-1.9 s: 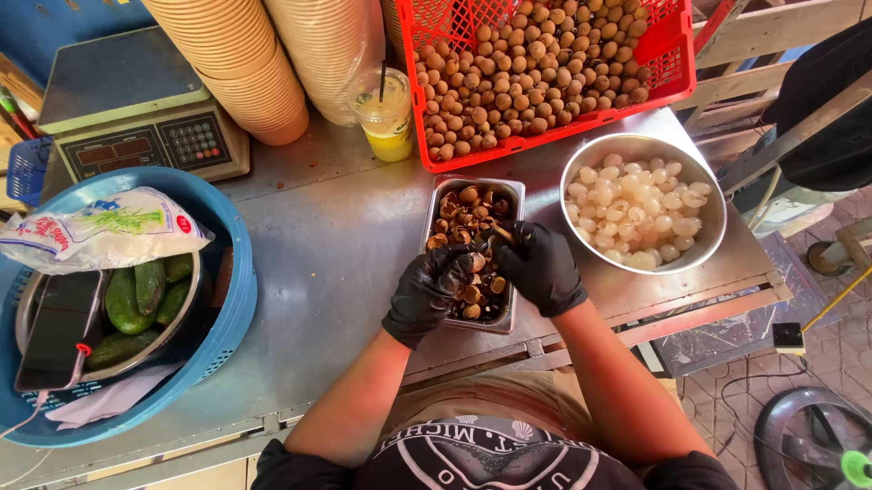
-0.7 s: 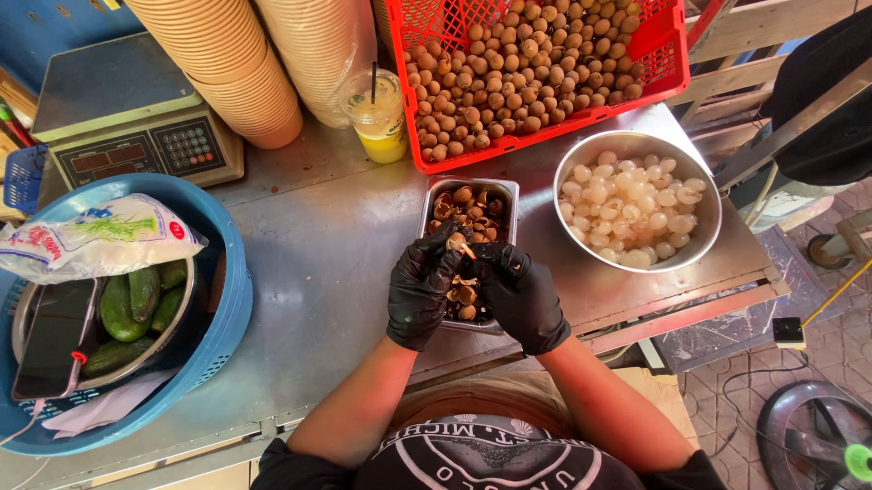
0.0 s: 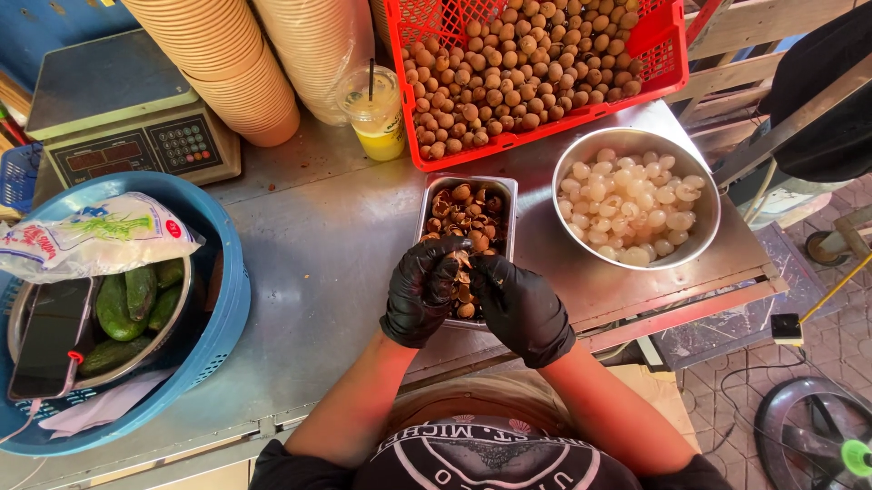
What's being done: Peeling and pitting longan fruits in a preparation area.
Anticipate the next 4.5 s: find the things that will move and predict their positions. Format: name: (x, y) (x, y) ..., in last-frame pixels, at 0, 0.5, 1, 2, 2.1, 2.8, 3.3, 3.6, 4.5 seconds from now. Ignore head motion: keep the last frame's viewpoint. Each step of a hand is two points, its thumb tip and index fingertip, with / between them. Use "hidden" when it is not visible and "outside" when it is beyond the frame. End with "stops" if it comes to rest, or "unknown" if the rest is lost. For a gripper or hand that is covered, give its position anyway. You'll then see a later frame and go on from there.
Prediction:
small paring knife with pitting tip: (469, 265) hidden hidden hidden hidden hidden (484, 236) (489, 234) hidden
longan fruit: (459, 259) (461, 266) (457, 268) (465, 259) (462, 267) (463, 257) (469, 250) (473, 245) (467, 254)
left hand: (453, 261)/(455, 243) (462, 260)/(464, 252) (466, 269)/(455, 279) (470, 258)/(459, 243) (473, 261)/(460, 257) (463, 257)/(465, 262) (477, 253)/(482, 240) (470, 247)/(482, 239) (456, 249)/(472, 240)
right hand: (477, 284)/(473, 262) (475, 289)/(475, 270) (475, 285)/(475, 277) (481, 283)/(476, 264) (478, 285)/(475, 268) (484, 259)/(478, 272) stops

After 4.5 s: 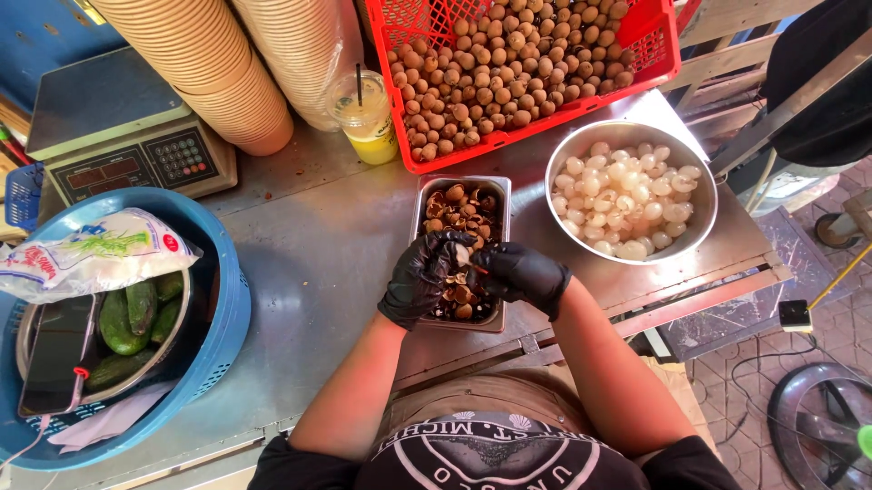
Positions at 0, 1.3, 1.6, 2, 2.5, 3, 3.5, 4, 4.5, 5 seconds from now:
small paring knife with pitting tip: hidden hidden hidden hidden (495, 244) (475, 256) (458, 247) (479, 248) (465, 260) (472, 254)
longan fruit: (462, 255) (450, 192) hidden hidden hidden hidden hidden hidden hidden hidden
longan fruit: hidden hidden hidden hidden (452, 205) (463, 257) (450, 256) (454, 260) (449, 260) (443, 259)
left hand: (450, 250)/(466, 240) (456, 196)/(452, 188) (537, 141)/(533, 108) (461, 121)/(461, 115) (452, 206)/(465, 194) (453, 256)/(467, 244) (446, 252)/(453, 238) (422, 266)/(433, 246) (446, 265)/(455, 244) (441, 260)/(447, 240)
right hand: (481, 254)/(473, 263) (459, 276)/(465, 253) (485, 275)/(485, 248) (490, 261)/(482, 249) (502, 262)/(498, 231) (491, 290)/(473, 248) (473, 280)/(452, 234) (488, 266)/(476, 236) (463, 272)/(461, 254) (471, 273)/(465, 237)

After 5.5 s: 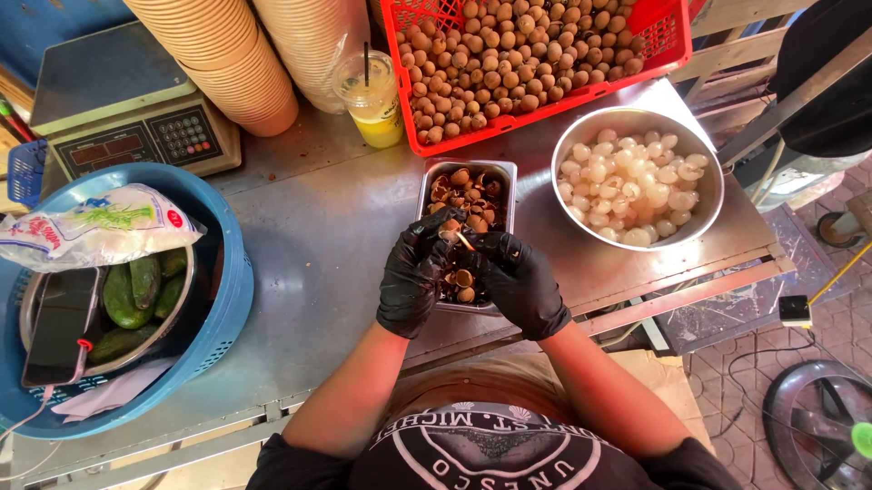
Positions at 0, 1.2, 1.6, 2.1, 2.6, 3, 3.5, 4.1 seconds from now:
small paring knife with pitting tip: (466, 242) (462, 261) (455, 268) hidden hidden hidden (488, 247) (490, 230)
longan fruit: (450, 229) (451, 257) (440, 266) (454, 255) (457, 258) (461, 258) (458, 237) (461, 242)
left hand: (449, 241)/(446, 217) (454, 245)/(450, 258) (448, 256)/(444, 266) (456, 246)/(453, 260) (461, 254)/(451, 262) (461, 237)/(461, 261) (450, 233)/(457, 221) (453, 236)/(456, 231)
right hand: (477, 266)/(472, 244) (472, 275)/(474, 267) (465, 281)/(463, 265) (469, 271)/(473, 266) (472, 272)/(470, 264) (473, 263)/(464, 268) (492, 264)/(488, 247) (475, 246)/(473, 237)

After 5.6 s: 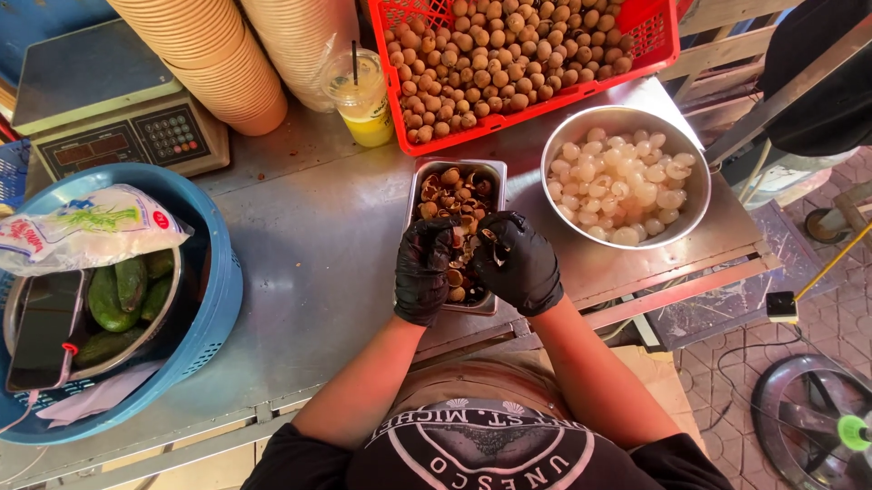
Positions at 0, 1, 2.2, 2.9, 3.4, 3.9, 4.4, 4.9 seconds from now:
small paring knife with pitting tip: (489, 235) (487, 235) (642, 172) (691, 173) (498, 232) (481, 244) (481, 250) (474, 247)
longan fruit: hidden hidden hidden hidden (473, 222) (468, 241) (469, 250) (463, 252)
left hand: (446, 246)/(448, 227) (461, 252)/(455, 233) (476, 223)/(477, 192) (518, 116)/(525, 98) (466, 219)/(486, 208) (455, 242)/(469, 229) (456, 248)/(468, 240) (454, 251)/(465, 244)
right hand: (474, 250)/(484, 226) (472, 253)/(465, 241) (625, 185)/(637, 168) (701, 184)/(686, 175) (509, 258)/(503, 207) (497, 276)/(477, 231) (495, 280)/(476, 239) (489, 277)/(467, 239)

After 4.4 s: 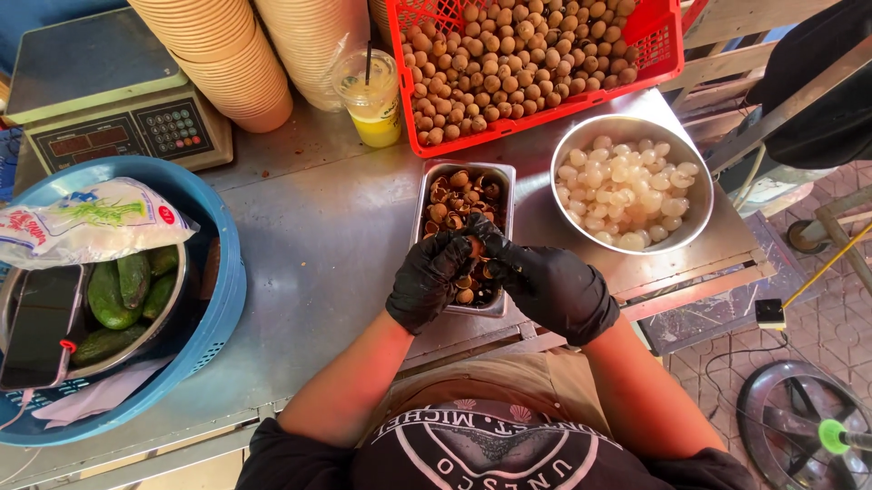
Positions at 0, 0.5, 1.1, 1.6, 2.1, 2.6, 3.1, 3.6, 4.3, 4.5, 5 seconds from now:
small paring knife with pitting tip: (486, 245) (479, 243) (492, 222) (478, 243) (474, 245) (468, 253) (475, 265) (467, 263) hidden hidden hidden
longan fruit: (473, 246) (466, 248) (464, 252) (455, 229) (462, 238) (460, 252) (458, 257) (456, 264) (455, 265) (452, 260) (467, 233)
left hand: (460, 244)/(472, 236) (457, 247)/(468, 241) (453, 249)/(465, 255) (441, 242)/(448, 219) (463, 245)/(465, 223) (468, 261)/(467, 242) (462, 251)/(463, 258) (463, 253)/(448, 270) (457, 248)/(468, 253) (454, 247)/(456, 248) (462, 237)/(459, 210)
right hand: (499, 275)/(482, 234) (494, 273)/(472, 234) (504, 226)/(497, 204) (486, 268)/(483, 246) (477, 265)/(474, 247) (476, 275)/(473, 250) (482, 276)/(481, 269) (474, 278)/(474, 269) (469, 265)/(462, 272) (470, 266)/(465, 268) (481, 245)/(475, 255)

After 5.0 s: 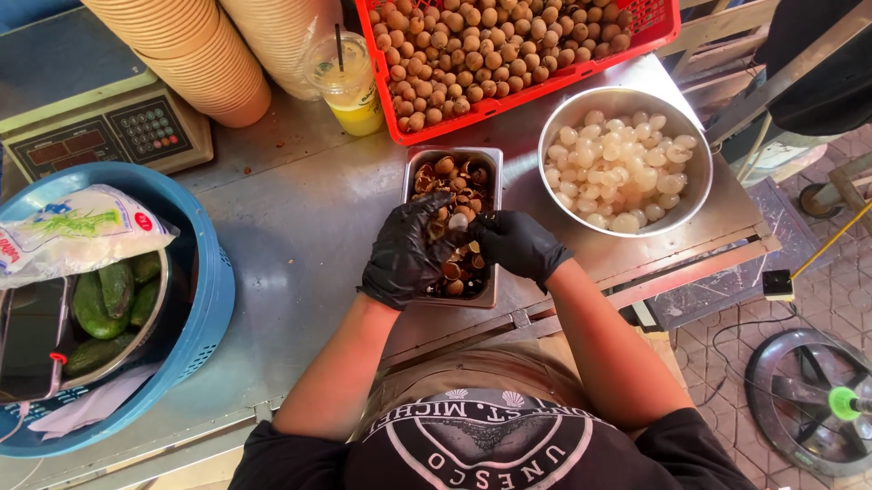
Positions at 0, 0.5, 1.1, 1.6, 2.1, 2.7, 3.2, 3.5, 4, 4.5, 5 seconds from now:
small paring knife with pitting tip: hidden hidden (484, 213) (515, 215) (506, 228) (513, 217) (492, 219) (478, 223) (465, 219) (479, 215) (467, 226)
longan fruit: (456, 222) (453, 226) (438, 215) hidden hidden hidden hidden hidden hidden hidden hidden
longan fruit: hidden hidden hidden hidden hidden (475, 126) (467, 207) (465, 223) (454, 221) (450, 226) (448, 217)
left hand: (452, 227)/(447, 199) (451, 232)/(458, 215) (441, 222)/(443, 213) (505, 107)/(507, 95) (429, 81)/(434, 73) (460, 131)/(478, 113) (453, 208)/(468, 198) (454, 218)/(466, 212) (448, 218)/(461, 215) (432, 229)/(450, 212) (434, 228)/(446, 196)
right hand: (474, 233)/(469, 243) (468, 242)/(463, 232) (483, 226)/(472, 221) (521, 220)/(503, 214) (516, 238)/(497, 227) (515, 239)/(503, 218) (507, 245)/(490, 193) (499, 253)/(477, 221) (479, 251)/(459, 201) (487, 238)/(476, 195) (483, 248)/(475, 233)

